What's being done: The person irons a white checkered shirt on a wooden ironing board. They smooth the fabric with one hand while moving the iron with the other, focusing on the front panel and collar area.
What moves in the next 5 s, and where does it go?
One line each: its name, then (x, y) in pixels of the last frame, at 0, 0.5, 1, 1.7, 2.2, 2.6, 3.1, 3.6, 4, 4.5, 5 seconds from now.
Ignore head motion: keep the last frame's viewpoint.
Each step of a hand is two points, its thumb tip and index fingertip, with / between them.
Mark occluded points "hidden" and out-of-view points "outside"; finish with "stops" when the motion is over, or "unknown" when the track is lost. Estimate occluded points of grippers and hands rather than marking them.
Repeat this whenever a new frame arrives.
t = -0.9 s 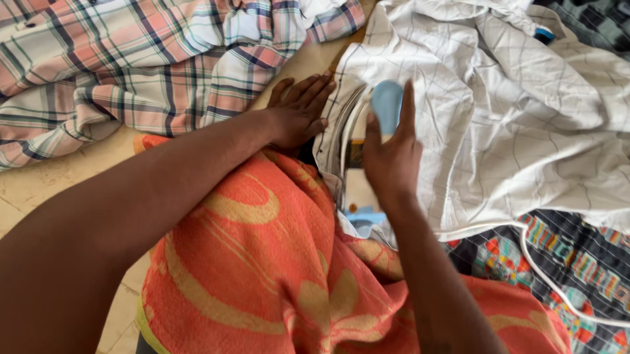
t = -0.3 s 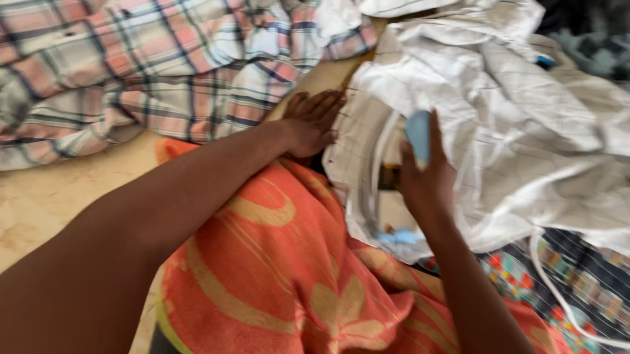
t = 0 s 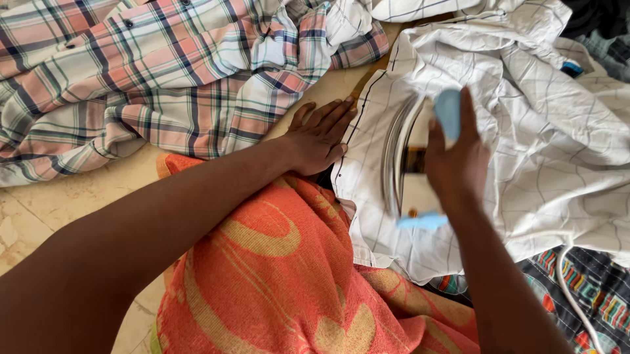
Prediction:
white and blue clothes iron: (425, 160) (443, 197) (473, 143) (472, 161) (453, 205) (449, 168) (426, 218) (427, 159) (404, 209) (401, 159) (394, 200)
right hand: (433, 122)/(471, 83) (451, 164)/(490, 124) (486, 109)/(530, 72) (485, 130)/(530, 95) (462, 174)/(512, 140) (464, 137)/(508, 104) (435, 185)/(483, 153) (442, 117)/(499, 83) (418, 168)/(446, 136) (416, 118)/(445, 85) (403, 162)/(429, 129)

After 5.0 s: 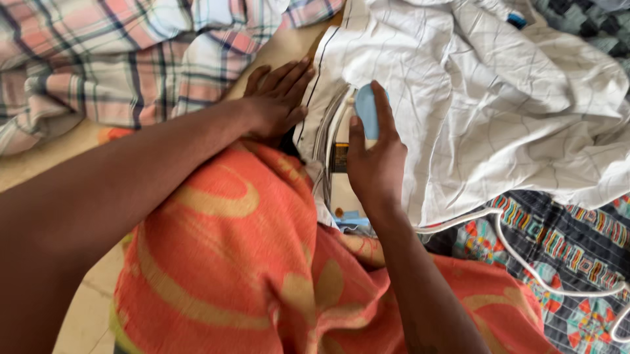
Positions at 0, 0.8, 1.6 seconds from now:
white and blue clothes iron: (352, 159) (392, 185) (407, 191)
right hand: (358, 119)/(381, 84) (396, 154)/(417, 116) (415, 162)/(437, 122)

